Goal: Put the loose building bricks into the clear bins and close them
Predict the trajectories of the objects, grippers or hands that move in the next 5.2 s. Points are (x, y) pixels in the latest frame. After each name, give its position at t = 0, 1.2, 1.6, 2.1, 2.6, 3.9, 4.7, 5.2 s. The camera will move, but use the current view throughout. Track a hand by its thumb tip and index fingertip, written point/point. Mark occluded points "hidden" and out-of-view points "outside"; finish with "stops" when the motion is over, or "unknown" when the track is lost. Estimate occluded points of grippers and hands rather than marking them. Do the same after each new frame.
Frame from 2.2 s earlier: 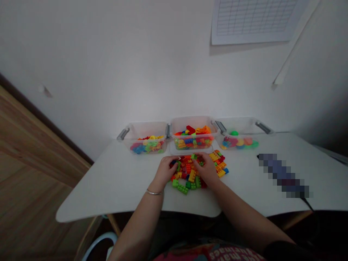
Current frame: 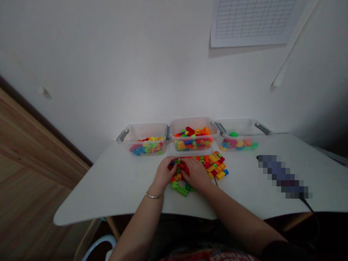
lime green brick: (179, 162) (191, 141) (187, 125) (184, 134) hidden hidden hidden hidden
small lime green brick: hidden hidden hidden hidden hidden (183, 164) (198, 154) (198, 153)
left hand: (175, 165)/(179, 159) (172, 165)/(173, 159) (172, 165)/(173, 158) (172, 165)/(173, 159) (172, 164)/(173, 158) (171, 162)/(173, 156) (182, 175)/(179, 161) (192, 172)/(191, 160)
right hand: (183, 171)/(180, 161) (192, 145)/(191, 140) (188, 126)/(187, 123) (188, 134)/(188, 134) (186, 135)/(183, 132) (183, 166)/(181, 161) (197, 155)/(197, 152) (198, 155)/(197, 151)

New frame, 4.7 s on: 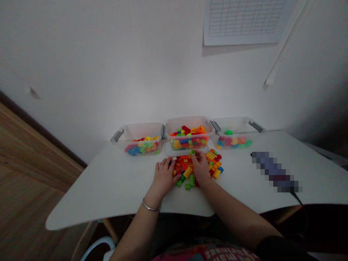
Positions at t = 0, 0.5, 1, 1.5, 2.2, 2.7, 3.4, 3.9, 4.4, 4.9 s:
small lime green brick: (193, 153) (194, 152) (204, 127) (191, 129) hidden hidden hidden hidden hidden hidden
long yellow brick: (188, 172) (188, 172) (188, 172) (188, 172) (188, 172) (188, 172) (188, 172) (192, 164) (201, 127) (186, 128)
left hand: (178, 174)/(175, 161) (187, 171)/(186, 159) (185, 170)/(185, 160) (185, 170)/(185, 160) (182, 168)/(184, 160) stops
right hand: (192, 154)/(192, 151) (193, 154)/(193, 150) (203, 130)/(202, 125) (190, 131)/(192, 130) (192, 158)/(189, 156) (192, 170)/(186, 166) (192, 170)/(187, 168) (200, 166)/(195, 161) (204, 132)/(206, 128) (189, 131)/(191, 128)

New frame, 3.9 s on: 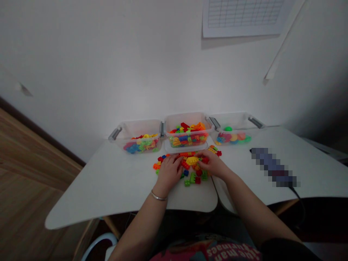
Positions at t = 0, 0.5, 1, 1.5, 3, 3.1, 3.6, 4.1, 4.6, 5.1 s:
long yellow brick: (192, 161) (201, 124) (185, 125) (180, 127) stops
small orange brick: hidden hidden hidden hidden (193, 158) (194, 157) (206, 129) (193, 124) hidden hidden
right hand: (199, 163)/(195, 158) (203, 128)/(205, 125) (188, 128)/(190, 125) (193, 123)/(192, 122) (189, 159)/(188, 155) (191, 158)/(190, 154) (202, 132)/(202, 127) (192, 124)/(196, 123) (196, 122)/(196, 121) (196, 160)/(192, 156)

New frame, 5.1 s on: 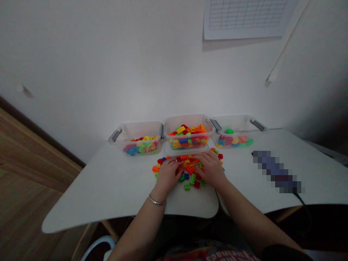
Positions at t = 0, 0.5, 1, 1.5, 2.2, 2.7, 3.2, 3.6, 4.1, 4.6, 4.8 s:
small yellow brick: hidden hidden (175, 164) (174, 125) hidden hidden hidden hidden hidden hidden hidden
long lime green brick: hidden hidden (174, 182) (174, 182) (174, 182) (174, 182) (174, 182) (174, 182) (174, 181) (170, 146) (171, 130)
left hand: (182, 170)/(182, 164) (181, 169)/(181, 167) (178, 162)/(179, 161) (174, 128)/(174, 123) (177, 129)/(176, 125) (177, 167)/(179, 160) (172, 183)/(176, 176) (166, 184)/(169, 176) (171, 184)/(173, 177) (167, 151)/(165, 146) (170, 134)/(168, 129)
right hand: (196, 164)/(192, 159) (195, 173)/(192, 169) stops

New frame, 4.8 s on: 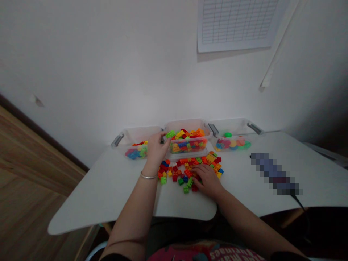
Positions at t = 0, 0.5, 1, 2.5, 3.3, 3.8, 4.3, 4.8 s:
small golden yellow brick: (169, 173) (169, 173) (169, 173) (171, 173) (170, 153) (172, 130) hidden hidden
left hand: (169, 138)/(168, 134) (173, 131)/(170, 130) (171, 130)/(171, 127) (170, 175)/(171, 171) (168, 156)/(168, 150) (173, 131)/(171, 129) (173, 133)/(173, 132) (164, 159)/(163, 156)

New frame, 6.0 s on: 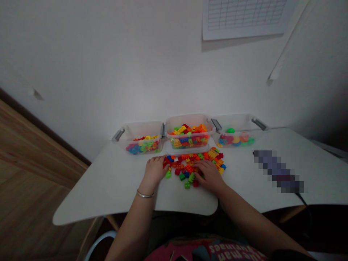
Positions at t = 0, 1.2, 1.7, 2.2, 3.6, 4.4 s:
long red brick: (166, 162) (165, 162) (167, 156) (166, 124) hidden hidden
left hand: (167, 164)/(166, 156) (169, 165)/(165, 157) (170, 162)/(168, 149) (169, 128)/(162, 120) (173, 174)/(167, 160) (170, 168)/(169, 157)

